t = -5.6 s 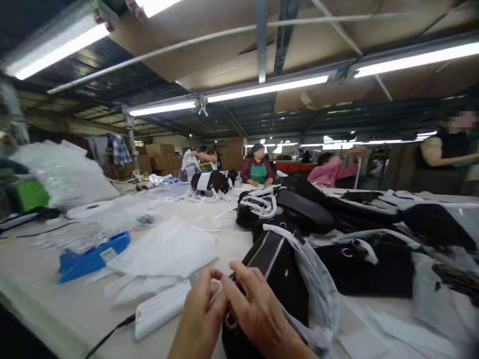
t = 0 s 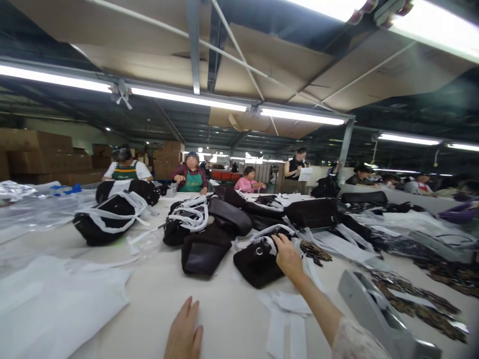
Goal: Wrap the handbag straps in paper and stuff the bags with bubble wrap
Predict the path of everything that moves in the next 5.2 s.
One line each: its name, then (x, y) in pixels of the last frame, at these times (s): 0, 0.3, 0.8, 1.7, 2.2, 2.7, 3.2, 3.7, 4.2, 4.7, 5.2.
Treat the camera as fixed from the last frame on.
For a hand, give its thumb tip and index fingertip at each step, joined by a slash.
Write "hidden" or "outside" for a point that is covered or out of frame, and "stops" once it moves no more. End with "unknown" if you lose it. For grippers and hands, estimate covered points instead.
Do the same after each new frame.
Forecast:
black handbag with paper-wrapped straps: (263, 260) (259, 258) (264, 267) (230, 232) outside (178, 358) outside outside outside outside outside
left hand: (194, 328)/(199, 305) (195, 327)/(199, 307) (201, 325)/(198, 301) (202, 320)/(203, 300) unknown
right hand: (281, 252)/(270, 239) (267, 245)/(263, 240) (250, 233)/(250, 233) (246, 196)/(244, 201) (183, 298)/(172, 296) (201, 320)/(184, 311) (234, 291)/(227, 279) (249, 277)/(232, 260) outside (243, 307)/(226, 298) (248, 288)/(243, 280)

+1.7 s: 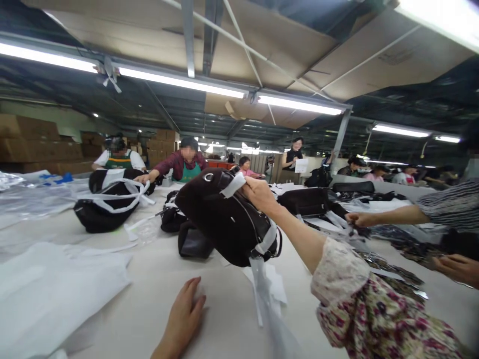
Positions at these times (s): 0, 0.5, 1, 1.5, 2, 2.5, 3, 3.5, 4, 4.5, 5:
black handbag with paper-wrapped straps: (226, 216) (182, 329) (179, 325) (184, 338) (189, 336) (185, 350) (190, 339) (191, 345) (193, 329) (207, 333) (200, 330)
right hand: (242, 184)/(240, 188) (182, 276)/(172, 275) (199, 294)/(184, 287) (230, 269)/(223, 259) (243, 257)/(228, 243) outside (238, 282)/(222, 275) (242, 264)/(238, 258) (271, 245)/(262, 242) (265, 269)/(271, 231) (281, 280)/(263, 263)

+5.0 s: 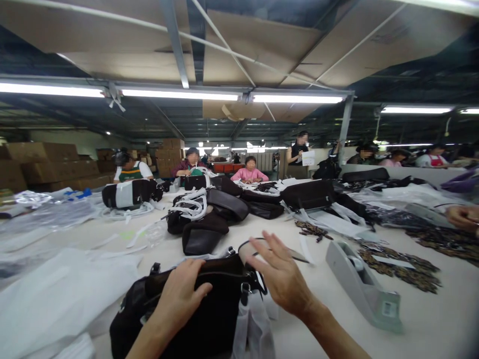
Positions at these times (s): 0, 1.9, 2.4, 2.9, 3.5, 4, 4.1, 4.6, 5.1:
black handbag with paper-wrapped straps: (191, 311) (251, 279) (253, 282) (241, 291) stops
left hand: (205, 284)/(207, 270) (285, 344)/(297, 346) (283, 346)/(298, 348) outside outside (295, 315)/(304, 330) (282, 297)/(288, 310) (273, 292)/(281, 305) (291, 309)/(293, 316)

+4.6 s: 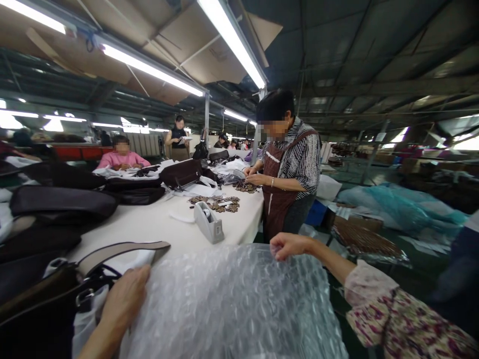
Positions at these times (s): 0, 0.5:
left hand: (134, 282)/(145, 286) (152, 284)/(155, 287)

